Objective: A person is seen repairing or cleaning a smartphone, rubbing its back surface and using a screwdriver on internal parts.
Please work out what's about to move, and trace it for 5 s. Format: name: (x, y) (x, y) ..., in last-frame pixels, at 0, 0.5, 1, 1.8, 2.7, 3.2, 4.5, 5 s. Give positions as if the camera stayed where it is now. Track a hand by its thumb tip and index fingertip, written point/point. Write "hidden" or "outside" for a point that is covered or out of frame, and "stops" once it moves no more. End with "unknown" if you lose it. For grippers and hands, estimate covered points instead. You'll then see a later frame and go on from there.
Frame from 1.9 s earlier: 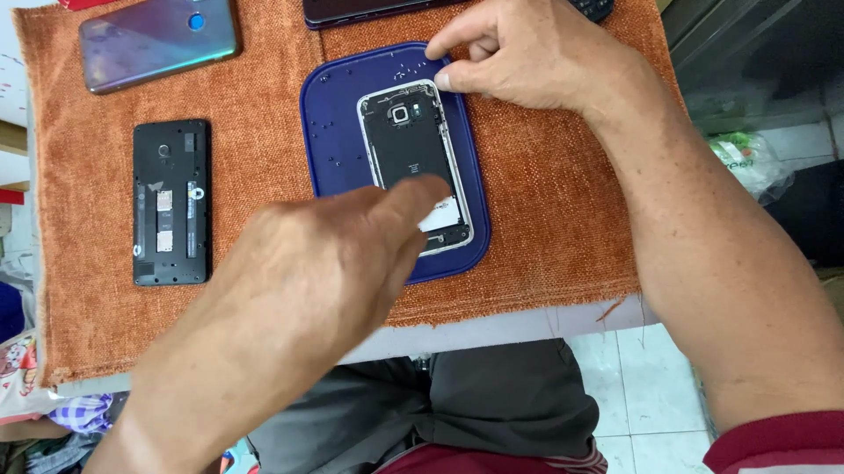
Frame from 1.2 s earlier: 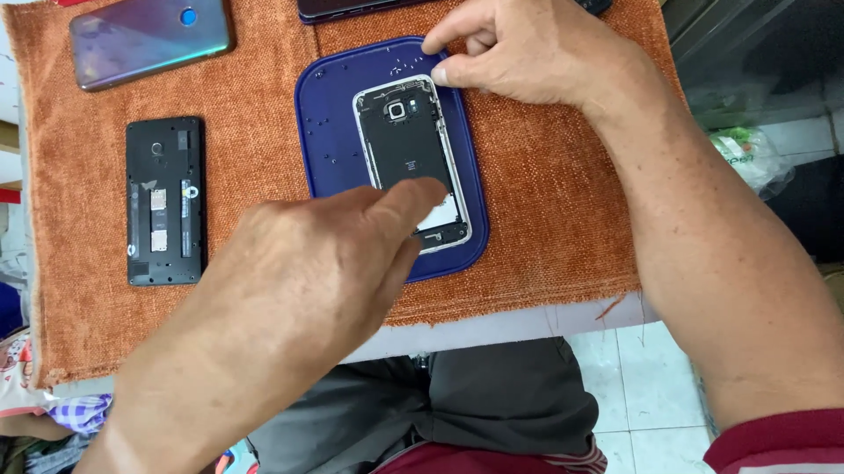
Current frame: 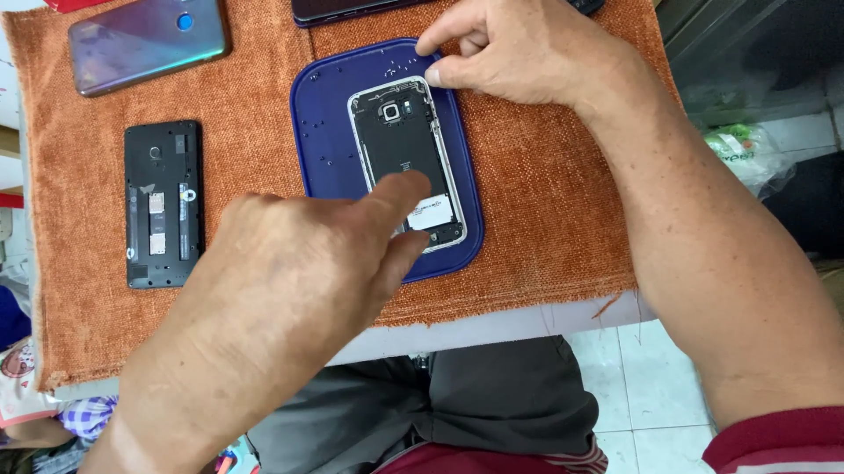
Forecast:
left hand: (409, 239)/(406, 196) (399, 255)/(424, 194) (389, 250)/(412, 226) (449, 224)/(455, 214) (423, 224)/(407, 170) (422, 245)/(416, 166) (425, 227)/(406, 156) (404, 242)/(413, 153)

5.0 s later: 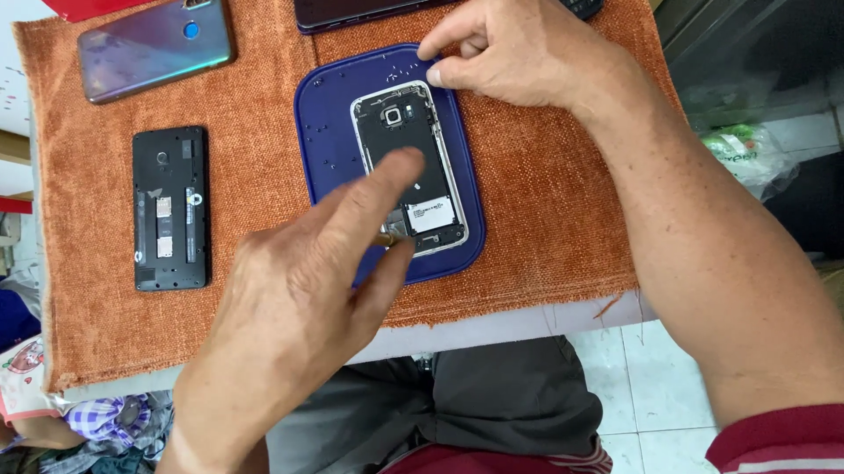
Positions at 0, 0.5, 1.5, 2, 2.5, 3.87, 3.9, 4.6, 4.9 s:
left hand: (403, 244)/(410, 157) (419, 232)/(423, 179) (405, 248)/(436, 183) (419, 256)/(442, 204) (378, 237)/(427, 200) (413, 250)/(443, 207) (413, 252)/(442, 211) (388, 240)/(449, 201) (420, 232)/(432, 179)
right hand: (434, 77)/(422, 60) (435, 76)/(421, 60) (436, 73)/(422, 62) (436, 74)/(422, 59) (434, 76)/(422, 60) (434, 76)/(422, 59) (435, 76)/(423, 59) (434, 76)/(422, 61) (432, 59)/(433, 69)

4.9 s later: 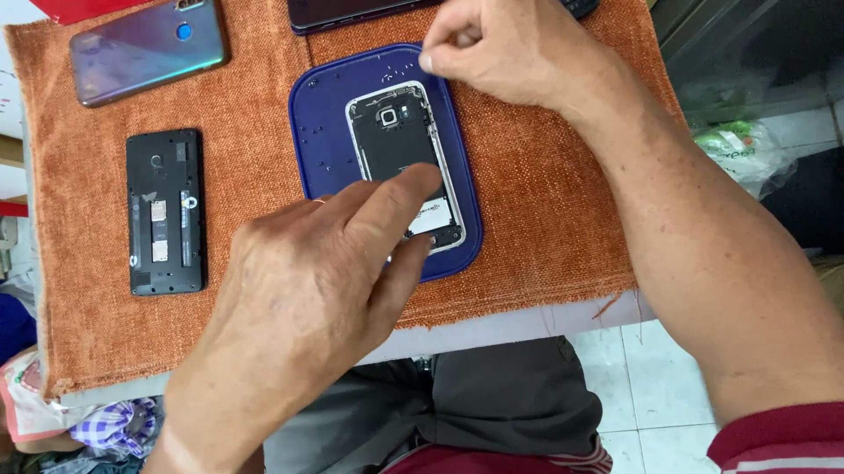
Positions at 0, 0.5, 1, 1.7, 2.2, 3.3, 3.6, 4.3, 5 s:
left hand: (417, 233)/(429, 181) (397, 248)/(426, 177) (407, 260)/(432, 204) (418, 247)/(441, 185) (424, 261)/(445, 218) (418, 250)/(420, 198) (411, 247)/(413, 197) (411, 248)/(414, 198) (399, 230)/(398, 177)
right hand: (428, 59)/(430, 69) (424, 42)/(507, 57) (432, 23)/(474, 55) (438, 35)/(449, 49) (434, 42)/(424, 53) (442, 45)/(437, 59) (445, 45)/(440, 61) (438, 47)/(433, 59) (436, 44)/(430, 52)

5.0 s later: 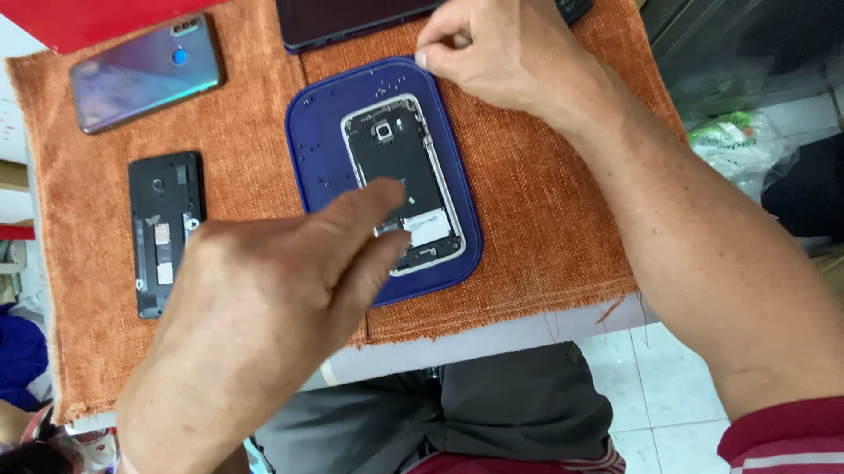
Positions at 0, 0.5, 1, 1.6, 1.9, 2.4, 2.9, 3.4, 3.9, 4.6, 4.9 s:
gold precision screwdriver: hidden (333, 62) (315, 46) (237, 168) (338, 75) outside (440, 14) (457, 46) (506, 78) (498, 104) (510, 102)
left hand: (396, 243)/(393, 191) (345, 26)/outside (353, 6)/outside (219, 101)/(191, 76) outside/(347, 28) (378, 292)/(360, 265) (409, 254)/(398, 234) (404, 262)/(388, 250) (473, 215)/(385, 150) (450, 235)/(356, 144) (395, 217)/(386, 199)
right hand: (426, 54)/(422, 62) (405, 83)/(378, 44) (399, 61)/(404, 89) (390, 67)/(372, 16) (381, 66)/(419, 91) outside outside/(434, 6) outside/(444, 46) (499, 0)/(494, 68) (460, 40)/(481, 111) (469, 23)/(486, 106)

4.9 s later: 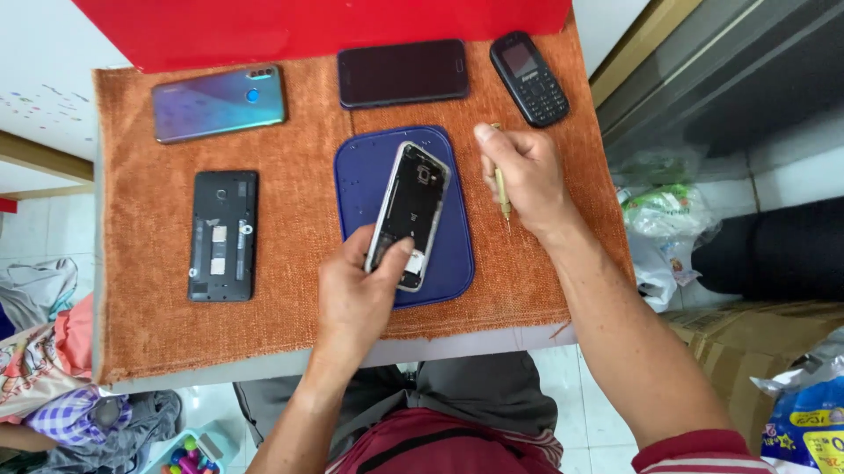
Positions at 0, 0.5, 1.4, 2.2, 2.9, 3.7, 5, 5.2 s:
silver-framed backless smartphone: (409, 217) (411, 182) (403, 170) (403, 170) (404, 172) (410, 187) (290, 226) (291, 228)
gold precision screwdriver: (500, 180) (469, 162) (470, 140) (464, 142) (470, 140) (478, 145) (527, 139) (545, 131)
left hand: (408, 247)/(401, 232) (380, 229)/(397, 207) (358, 222)/(394, 186) (363, 226)/(402, 202) (369, 231)/(401, 198) (389, 251)/(400, 193) (266, 258)/(256, 230) (275, 260)/(252, 233)
right hand: (479, 127)/(484, 180) (445, 162)/(441, 196) (444, 134)/(441, 182) (439, 143)/(434, 167) (443, 141)/(447, 172) (448, 148)/(434, 158) (565, 90)/(495, 79) (587, 75)/(521, 74)

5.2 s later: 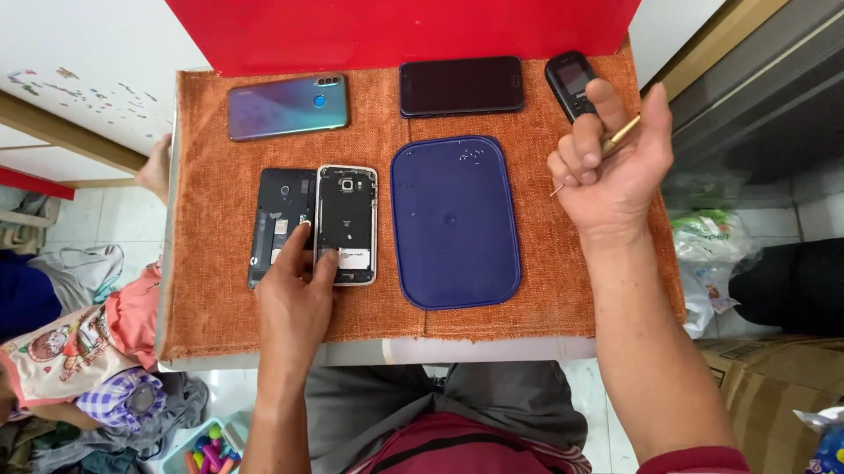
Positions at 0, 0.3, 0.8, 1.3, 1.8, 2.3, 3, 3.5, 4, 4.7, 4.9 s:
gold precision screwdriver: (608, 144) (593, 148) (592, 144) (668, 82) (606, 114) (600, 115) (557, 111) (528, 126) (550, 111) (579, 99) (572, 117)
dark smartphone with white battery label: (460, 86) (460, 86) (460, 86) (460, 86) (460, 86) (460, 86) (474, 80) (472, 61) (456, 210) (462, 258) (470, 263)
left hand: (332, 253)/(309, 227) (351, 255)/(318, 232) (359, 263)/(333, 239) (377, 261)/(346, 240) (374, 257)/(345, 243) (420, 141)/(412, 122) (432, 107)/(447, 84) (426, 61)/(436, 65) (404, 229)/(418, 210) (452, 285)/(418, 248) (482, 311)/(426, 258)
right hand: (655, 92)/(589, 89) (636, 93)/(570, 96) (629, 88)/(562, 95) (628, 72)/(620, 69) (568, 125)/(600, 111) (568, 114)/(603, 84) (542, 103)/(551, 70) (529, 118)/(521, 97) (530, 97)/(529, 92) (559, 93)/(559, 127) (571, 95)/(551, 80)

